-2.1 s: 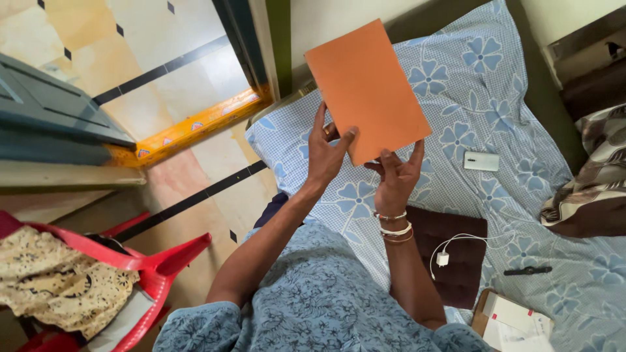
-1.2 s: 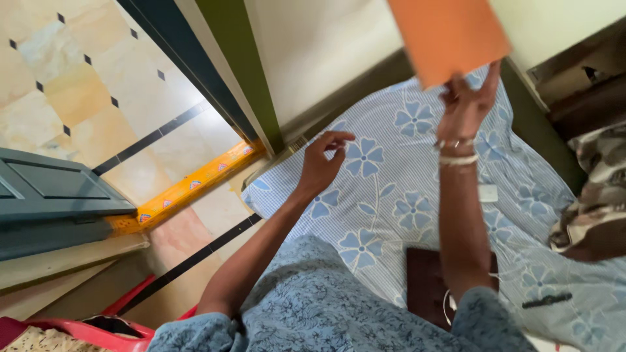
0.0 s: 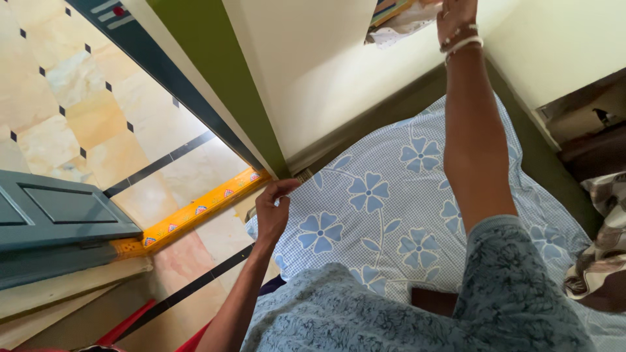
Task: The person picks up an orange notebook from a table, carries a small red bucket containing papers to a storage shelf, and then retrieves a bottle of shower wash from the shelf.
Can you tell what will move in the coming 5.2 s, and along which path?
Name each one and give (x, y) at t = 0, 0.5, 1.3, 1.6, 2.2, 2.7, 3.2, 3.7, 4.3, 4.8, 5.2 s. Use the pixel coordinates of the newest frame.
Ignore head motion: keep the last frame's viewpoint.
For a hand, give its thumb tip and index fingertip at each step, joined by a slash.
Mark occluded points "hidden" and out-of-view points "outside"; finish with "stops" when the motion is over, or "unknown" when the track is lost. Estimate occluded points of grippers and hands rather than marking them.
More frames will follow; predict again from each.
left hand: (286, 200)/(295, 183) (307, 200)/(318, 190) (282, 285)/(288, 277) (255, 330)/(256, 321) outside outside outside outside outside outside outside
right hand: outside (418, 50)/(438, 33) (306, 272)/(313, 231) (272, 316)/(272, 273) outside outside outside outside outside outside outside

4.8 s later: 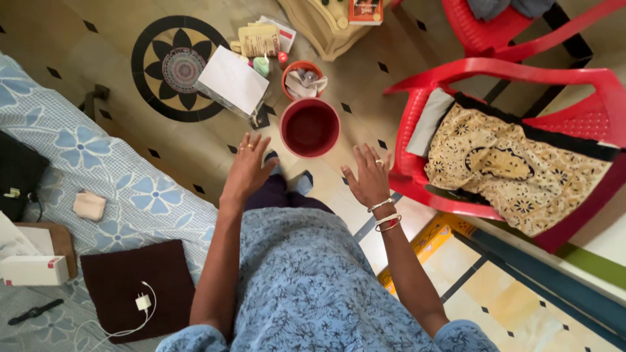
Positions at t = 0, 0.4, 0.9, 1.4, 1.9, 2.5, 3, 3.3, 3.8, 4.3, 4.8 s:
small orange-red bucket with papers: (303, 82) (303, 82) (303, 82) (303, 82) (303, 82) (303, 82) (303, 82) (308, 73) (311, 66) (304, 63) (291, 70)
left hand: (275, 162)/(267, 138) (271, 134)/(267, 115) (287, 117)/(285, 98) (271, 134)/(266, 122) (273, 132)/(268, 123) (277, 109)/(274, 101) (292, 96)/(289, 93) (302, 89)/(294, 86) (297, 83)/(294, 79) (289, 83)/(283, 78) (269, 97)/(263, 91)
right hand: (344, 167)/(357, 147) (335, 146)/(347, 125) (338, 124)/(348, 106) (312, 127)/(315, 109) (319, 117)/(322, 104) (337, 99)/(342, 93) (332, 93)/(339, 90) (327, 91)/(332, 91) (327, 84)/(331, 82) (324, 88)/(329, 83) (321, 99)/(327, 94)

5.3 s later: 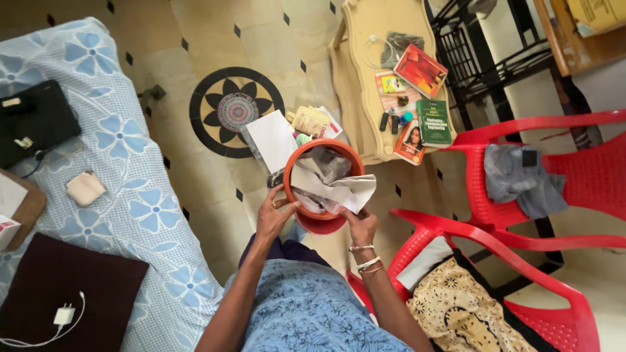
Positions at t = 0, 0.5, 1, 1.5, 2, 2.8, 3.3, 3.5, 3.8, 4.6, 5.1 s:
small orange-red bucket with papers: (325, 179) (280, 163) (229, 129) (190, 100) (184, 28) outside outside outside outside outside outside
left hand: (298, 204)/(285, 184) (254, 191)/(250, 181) (197, 156)/(196, 149) (157, 127)/(157, 121) (149, 52)/(151, 50) outside outside outside outside outside outside
right hand: (343, 209)/(347, 202) (308, 191)/(313, 184) (262, 167)/(269, 159) (227, 140)/(235, 132) (222, 76)/(231, 71) outside outside outside outside outside outside

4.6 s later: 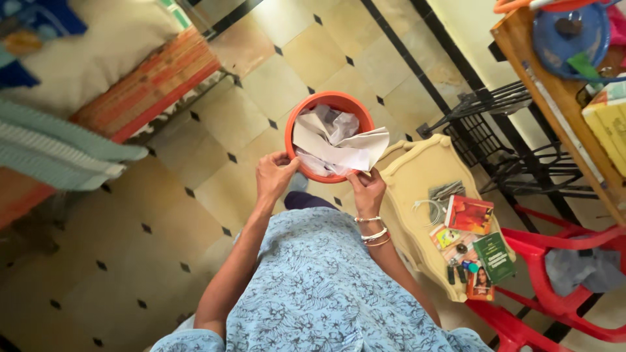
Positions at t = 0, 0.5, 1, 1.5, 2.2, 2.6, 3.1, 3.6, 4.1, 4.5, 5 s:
small orange-red bucket with papers: (330, 137) (356, 88) (365, 29) outside outside outside outside outside outside outside outside
left hand: (298, 159)/(294, 155) (323, 103)/(318, 102) (332, 34)/(325, 41) outside outside outside outside outside outside outside outside
right hand: (348, 173)/(357, 164) (369, 127)/(377, 121) (375, 73)/(384, 70) (368, 19)/(380, 16) outside outside outside outside outside outside outside

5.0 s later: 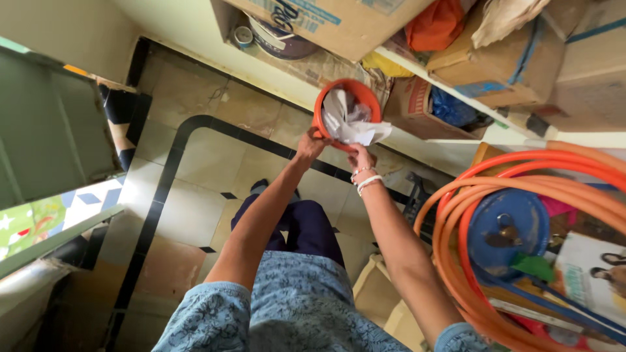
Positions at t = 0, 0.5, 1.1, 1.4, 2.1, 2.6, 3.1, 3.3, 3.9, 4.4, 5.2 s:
small orange-red bucket with papers: (348, 114) (359, 87) (362, 82) (354, 75) (354, 75) (354, 75) (354, 75) (354, 75) (354, 75) (354, 75) hidden
left hand: (333, 140)/(325, 129) (341, 102)/(331, 93) (346, 101)/(327, 85) (351, 137)/(329, 108) (323, 225)/(321, 192) (329, 285)/(342, 253) outside/(346, 350) outside outside outside outside
right hand: (351, 136)/(352, 141) (360, 105)/(362, 107) (365, 104)/(364, 108) (353, 141)/(363, 139) (341, 258)/(358, 242) (310, 321)/(336, 305) outside outside outside outside outside

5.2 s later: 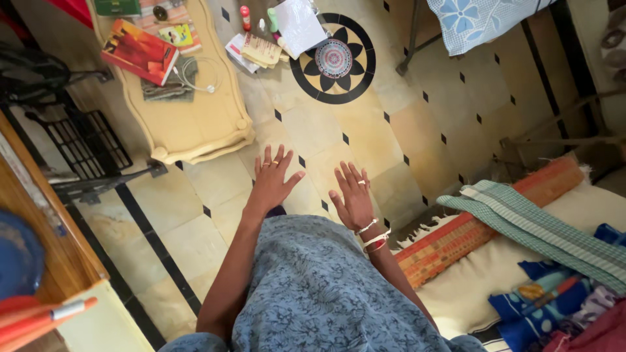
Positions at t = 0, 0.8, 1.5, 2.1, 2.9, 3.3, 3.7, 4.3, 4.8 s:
left hand: (303, 173)/(291, 152) (305, 137)/(298, 113) (336, 84)/(327, 66) (349, 41)/(343, 29) outside outside outside outside outside
right hand: (331, 191)/(338, 168) (341, 139)/(348, 121) (375, 84)/(376, 66) (383, 49)/(382, 31) outside outside outside outside outside

